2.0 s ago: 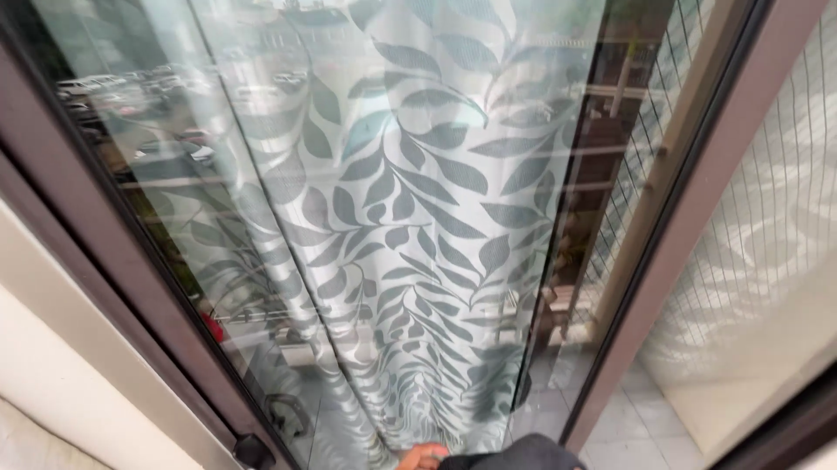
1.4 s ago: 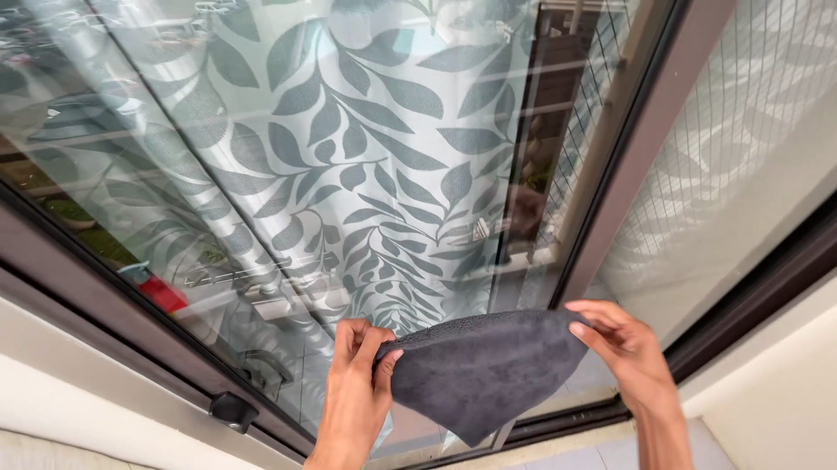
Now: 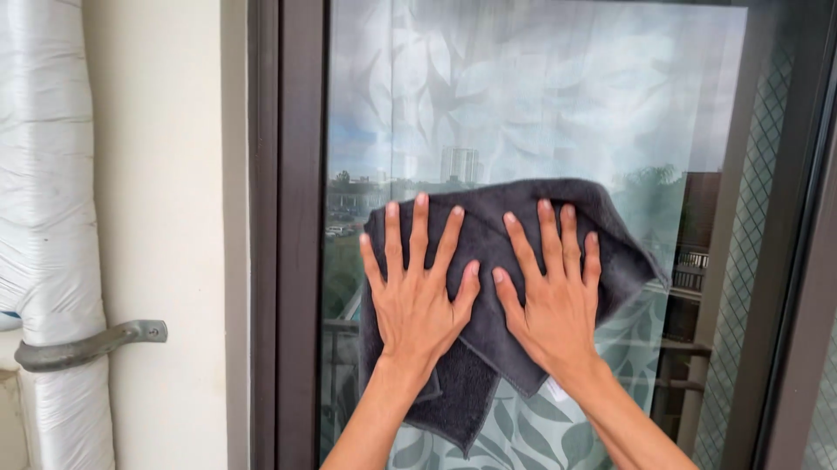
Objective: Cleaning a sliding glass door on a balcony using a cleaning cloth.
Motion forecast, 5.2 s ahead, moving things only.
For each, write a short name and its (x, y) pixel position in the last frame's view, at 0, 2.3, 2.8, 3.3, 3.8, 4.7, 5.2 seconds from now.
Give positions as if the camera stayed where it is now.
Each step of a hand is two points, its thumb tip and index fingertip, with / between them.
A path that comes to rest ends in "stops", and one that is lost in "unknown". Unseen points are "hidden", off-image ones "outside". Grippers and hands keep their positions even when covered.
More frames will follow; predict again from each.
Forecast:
dark gray cleaning cloth: (487, 294) hidden hidden (699, 222) (700, 279) outside outside

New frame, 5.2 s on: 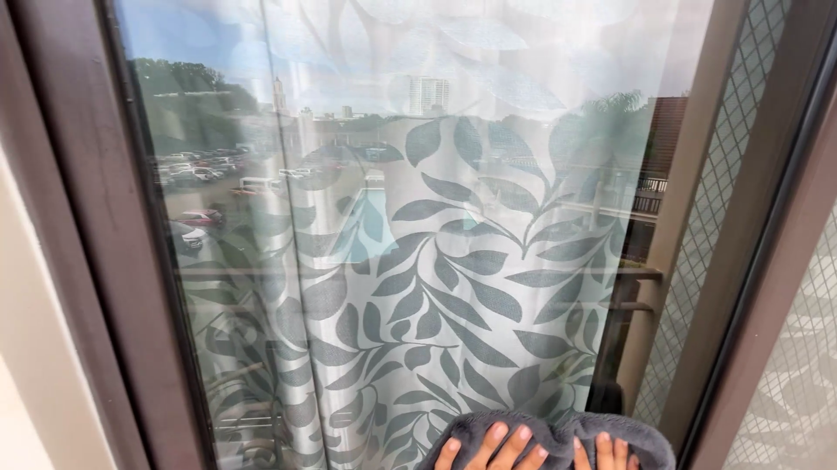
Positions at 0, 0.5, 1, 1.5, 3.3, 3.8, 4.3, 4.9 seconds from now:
dark gray cleaning cloth: (556, 446) (445, 452) (337, 368) (306, 125) (393, 70) (399, 157) (405, 242) (364, 308)
right hand: (572, 443)/(589, 422) (467, 463)/(467, 440) (344, 365)/(344, 309) (326, 85)/outside unknown

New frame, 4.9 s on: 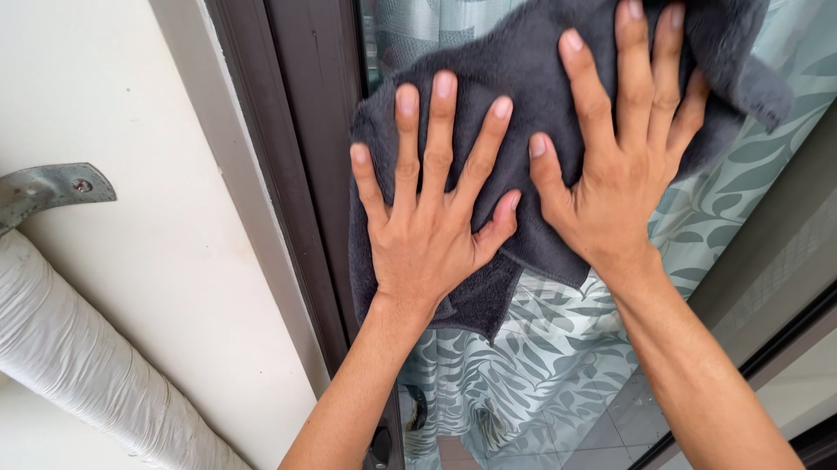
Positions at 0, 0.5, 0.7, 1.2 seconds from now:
dark gray cleaning cloth: (523, 150) (501, 273) (494, 312) (475, 380)
left hand: (512, 186)/(499, 102) (494, 289)/(483, 238) (488, 323)/(480, 278) (472, 390)/(467, 361)
right hand: (533, 129)/(573, 40) (513, 260)/(533, 216) (507, 301)/(517, 267) (487, 390)/(492, 361)

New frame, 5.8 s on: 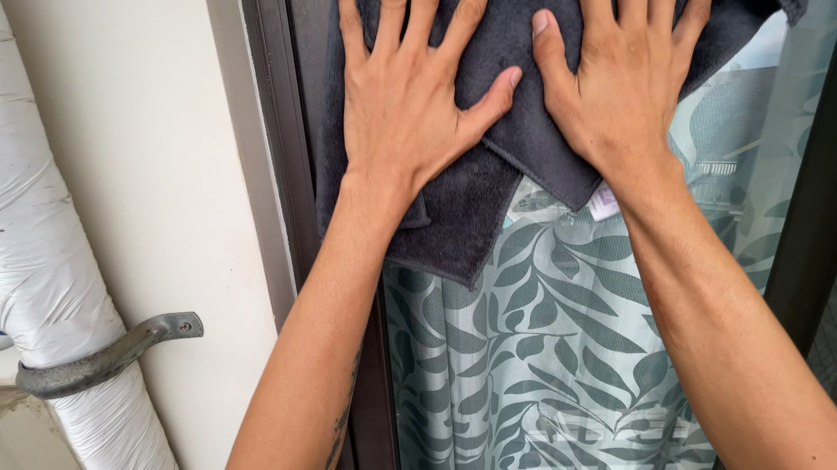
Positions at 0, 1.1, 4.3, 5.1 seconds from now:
dark gray cleaning cloth: (504, 91) (535, 401) outside outside
left hand: (516, 69)/outside (523, 413)/(516, 356) unknown

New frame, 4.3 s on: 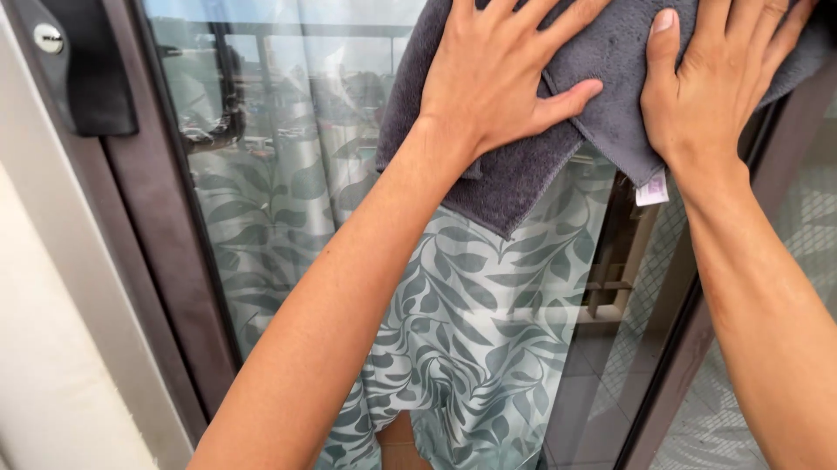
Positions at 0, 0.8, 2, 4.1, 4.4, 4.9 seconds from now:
dark gray cleaning cloth: (595, 72) (542, 191) (402, 337) (356, 174) (367, 271) (377, 419)
right hand: (667, 24)/outside (571, 177)/(611, 113) (425, 338)/(418, 293) unknown

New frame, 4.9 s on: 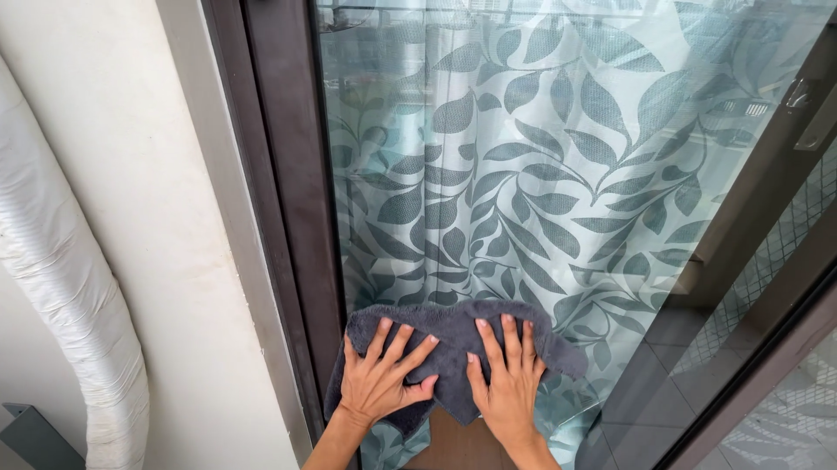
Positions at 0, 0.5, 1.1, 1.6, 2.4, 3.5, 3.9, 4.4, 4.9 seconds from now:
dark gray cleaning cloth: (452, 350) (468, 341) (704, 50) (826, 101) (700, 317) outside outside outside (348, 383)
left hand: (437, 376)/(432, 337) (458, 358)/(451, 320) (688, 73)/outside (825, 113)/outside (702, 348)/(787, 294) outside outside outside (356, 399)/(334, 372)
right hand: (471, 358)/(484, 323) (490, 352)/(497, 314) (780, 5)/outside outside (747, 348)/(803, 328) outside outside outside (340, 424)/(359, 393)

